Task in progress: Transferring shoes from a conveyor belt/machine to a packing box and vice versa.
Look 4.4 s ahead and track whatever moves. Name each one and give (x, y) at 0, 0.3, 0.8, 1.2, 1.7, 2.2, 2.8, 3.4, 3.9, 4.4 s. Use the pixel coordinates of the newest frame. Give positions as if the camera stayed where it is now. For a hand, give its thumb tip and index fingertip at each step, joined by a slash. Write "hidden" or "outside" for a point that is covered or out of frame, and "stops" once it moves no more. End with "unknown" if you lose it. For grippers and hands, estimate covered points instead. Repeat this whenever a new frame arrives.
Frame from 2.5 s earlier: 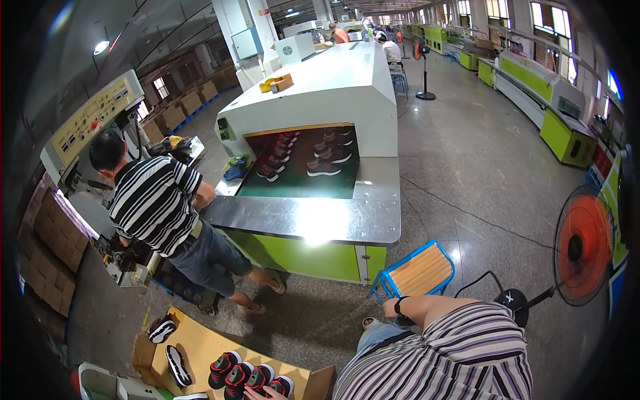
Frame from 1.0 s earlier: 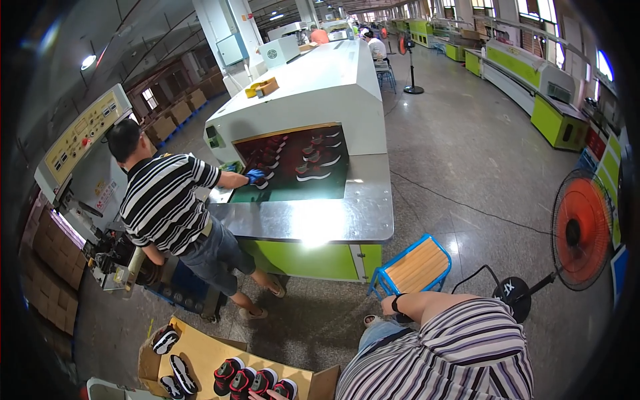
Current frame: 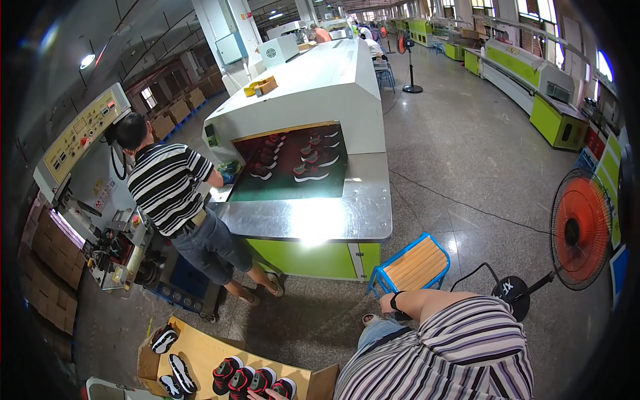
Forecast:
black sneaker with red laces: (164, 339) (164, 339) (164, 339) (164, 339) (164, 339) (164, 339) (164, 339) (169, 338) (190, 345) (193, 363)
right hand: (382, 312)/(387, 309) (384, 312)/(389, 309) (383, 312)/(388, 309) (383, 311)/(388, 309) (384, 312)/(389, 309) (379, 311)/(383, 307) (243, 339)/(238, 337) (188, 337)/(176, 327) (217, 354)/(201, 337) (214, 337)/(202, 334)

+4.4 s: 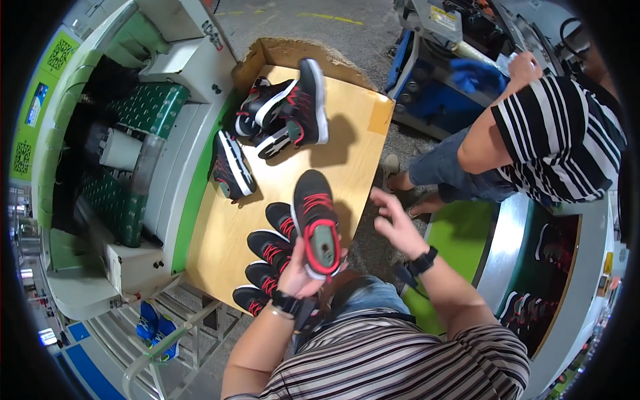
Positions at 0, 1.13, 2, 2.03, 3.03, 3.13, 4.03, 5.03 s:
black sneaker with red laces: (283, 220) (294, 229) (120, 122) stops
black sneaker with red laces: (317, 222) (136, 218) (91, 188) stops
black sneaker with red laces: (308, 103) (308, 103) (308, 103) (308, 103) (200, 295) (202, 297) (115, 216) (100, 189)
black sneaker with red laces: (277, 141) (277, 141) (277, 141) (277, 141) (310, 189) (342, 203) (308, 206) (128, 109)
left hand: (294, 238)/(329, 229) (123, 242)/(139, 207) (184, 270)/(199, 260) (194, 284)/(208, 274) (198, 317)/(231, 290) (199, 318)/(232, 290) (127, 236)/(130, 218) (198, 291)/(207, 280)
right hand: (369, 231)/(372, 193) (319, 244)/(314, 214) (167, 132)/(161, 95) (182, 142)/(174, 101) (340, 177)/(324, 163) (363, 189)/(336, 174) (331, 229)/(331, 184) (255, 82)/(249, 41)

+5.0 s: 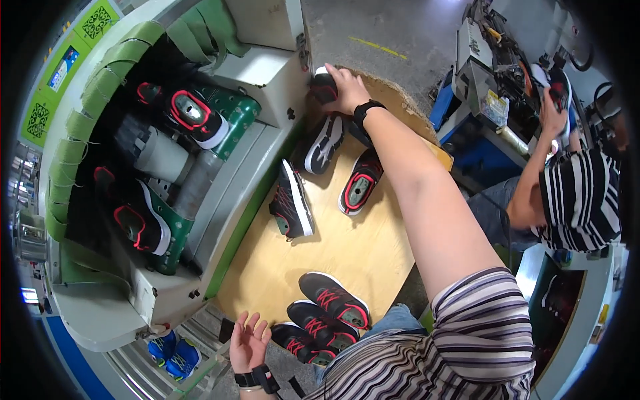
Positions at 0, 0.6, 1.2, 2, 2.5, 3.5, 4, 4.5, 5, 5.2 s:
black sneaker with red laces: (360, 182) (360, 182) (368, 248) (163, 243) (151, 235) (116, 207) stops
black sneaker with red laces: (324, 143) (324, 143) (324, 143) (324, 143) (324, 143) (324, 143) (308, 147) (345, 151) (157, 256) (150, 242)
black sneaker with red laces: (291, 200) (291, 200) (291, 200) (291, 200) (291, 200) (330, 215) (364, 273) stops
black sneaker with red laces: (324, 86) (423, 190) (408, 245) (335, 226) (197, 119) (169, 108) stops
black sneaker with red laces: hidden hidden hidden (373, 146) (373, 146) (388, 221) (372, 226) (375, 225) (298, 154) (208, 116)
left hand: (234, 325)/(244, 314) (348, 221)/(330, 194) (368, 254)/(351, 239) (154, 233)/(124, 220) (140, 230)/(115, 220) (339, 236)/(317, 231) (303, 159)/(285, 160) (344, 163)/(329, 144) (181, 268)/(147, 249) (169, 244)/(140, 237)
right hand: (324, 113)/(325, 66) (419, 223)/(444, 212) (406, 269)/(421, 244) (363, 250)/(372, 207) (208, 144)/(218, 103) (387, 244)/(402, 217) (375, 256)/(388, 227) (378, 254)/(392, 225) (321, 178)/(328, 134) (224, 132)/(229, 95)

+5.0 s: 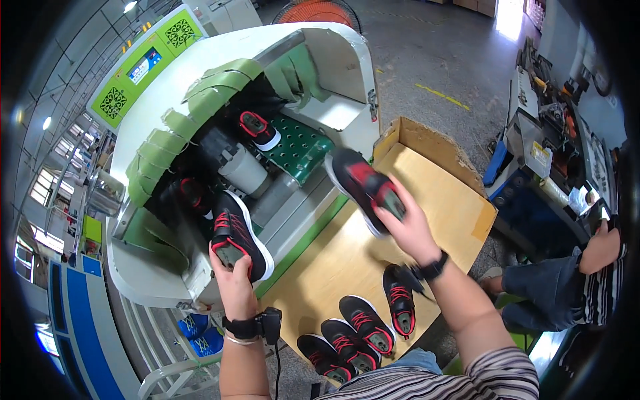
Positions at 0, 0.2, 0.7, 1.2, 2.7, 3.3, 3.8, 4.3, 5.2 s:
black sneaker with red laces: (366, 324) (366, 324) (366, 324) (366, 324) (366, 324) (366, 324) (366, 324) (368, 318) (419, 301)
black sneaker with red laces: (238, 238) (232, 229) (200, 185) (200, 185) (200, 185) (200, 185) (200, 185) (200, 185) hidden
black sneaker with red laces: (400, 300) (400, 300) (400, 300) (398, 290) (397, 303) (296, 155) (285, 153) stops
black sneaker with red laces: (364, 188) (296, 146) (296, 145) (296, 145) (296, 145) (296, 145) (296, 145) (296, 145) hidden
black sneaker with red laces: hidden hidden hidden hidden (367, 246) (243, 233) (234, 233) (230, 215) (230, 215)
black sneaker with red laces: hidden hidden hidden hidden hidden hidden (476, 187) (476, 187) (408, 258)
left hand: (246, 259)/(218, 238) (239, 239)/(212, 228) (217, 244)/(197, 234) (364, 353)/(351, 323) (364, 254)/(353, 241) (244, 229)/(213, 220) (220, 218)/(203, 214) (353, 232)/(344, 216) (381, 276)/(373, 248)
right hand: (379, 211)/(389, 177) (305, 161)/(313, 132) (310, 208)/(318, 170) (396, 319)/(412, 288) (401, 328)/(409, 299) (310, 179)/(316, 144) (304, 212)/(317, 176) (375, 344)/(375, 313) (414, 325)/(431, 302)

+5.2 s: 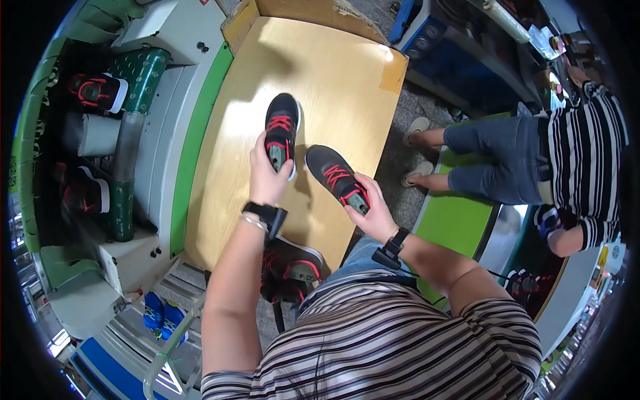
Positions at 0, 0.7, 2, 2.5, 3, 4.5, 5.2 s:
black sneaker with red laces: (338, 180) (340, 180) (81, 101) stops
black sneaker with red laces: (281, 133) (239, 190) (74, 222) stops
black sneaker with red laces: hidden hidden (204, 143) (248, 137) (252, 201) (323, 198) (320, 203)
black sneaker with red laces: hidden hidden hidden hidden hidden (348, 53) (260, 43)
left hand: (283, 165)/(259, 138) (261, 184)/(241, 164) (128, 231)/(98, 239) (263, 157)/(222, 138) (249, 219)/(250, 195) (250, 215)/(237, 202) (267, 72)/(233, 51)
right hand: (347, 209)/(355, 176) (354, 211)/(366, 169) (221, 241)/(199, 210) (314, 228)/(308, 210) (286, 228)/(287, 176) (340, 223)/(341, 189) (337, 232)/(337, 198)

